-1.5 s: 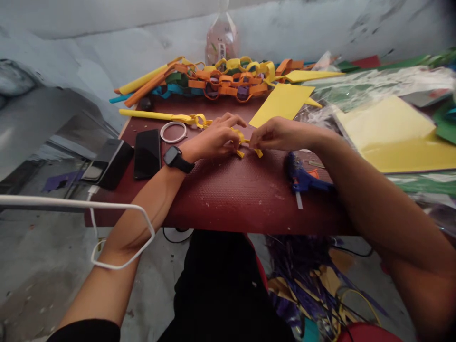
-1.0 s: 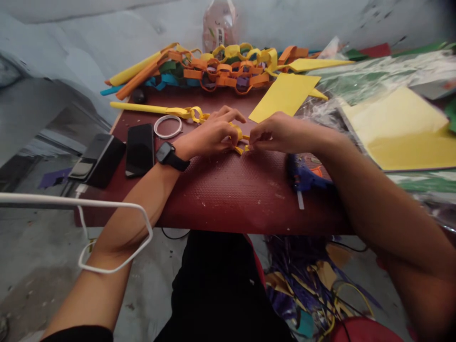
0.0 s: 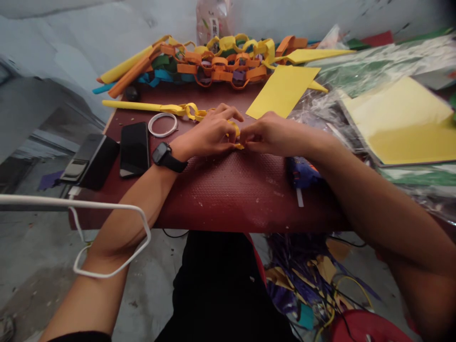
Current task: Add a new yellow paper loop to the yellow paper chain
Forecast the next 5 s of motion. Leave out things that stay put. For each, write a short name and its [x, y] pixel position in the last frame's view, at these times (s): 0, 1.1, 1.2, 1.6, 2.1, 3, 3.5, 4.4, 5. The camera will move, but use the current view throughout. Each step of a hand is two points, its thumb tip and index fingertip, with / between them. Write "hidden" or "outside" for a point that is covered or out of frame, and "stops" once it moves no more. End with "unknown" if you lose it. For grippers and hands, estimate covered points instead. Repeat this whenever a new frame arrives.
yellow paper strip loop: [237, 140] [238, 143] [239, 142] [241, 138] [239, 137] [240, 132] [239, 134] [239, 134] [241, 131]

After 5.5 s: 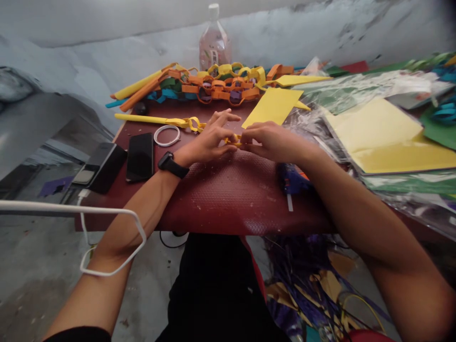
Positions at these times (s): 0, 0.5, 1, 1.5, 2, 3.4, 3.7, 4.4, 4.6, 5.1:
yellow paper chain with rolled handle: [194, 123] [194, 124] [194, 124] [194, 124] [193, 123] [183, 120] [183, 117] [183, 117] [184, 116] [202, 116]
yellow paper strip loop: [237, 142] [237, 139] [236, 139] [237, 137] [241, 134] [234, 118] [233, 116] [230, 112] stops
left hand: [233, 149]/[232, 147] [233, 148]/[231, 146] [234, 147]/[231, 145] [234, 144]/[233, 144] [235, 141]/[237, 127] [166, 122]/[173, 122] [167, 122]/[174, 121] [172, 115]/[178, 116] [178, 115]/[184, 111] [195, 121]/[200, 111]
right hand: [240, 147]/[242, 152] [240, 145]/[242, 150] [240, 145]/[238, 147] [241, 141]/[242, 149] [245, 140]/[244, 145] [234, 123]/[233, 115] unknown

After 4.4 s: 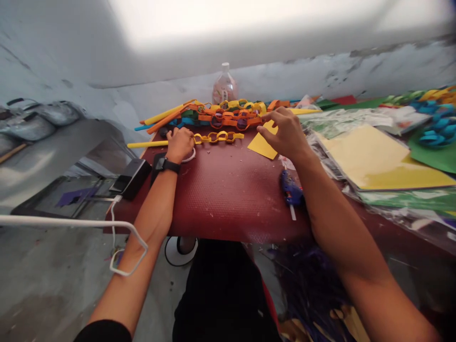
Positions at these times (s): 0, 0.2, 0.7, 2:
yellow paper chain with rolled handle: [199, 139] [200, 138] [215, 138] [200, 139]
left hand: [191, 137]/[195, 138] [195, 138]/[200, 135] [209, 142]/[213, 134] [234, 151]/[241, 141]
right hand: [259, 128]/[256, 116] [259, 127]/[257, 115] [259, 127]/[257, 119] [298, 96]/[290, 98]

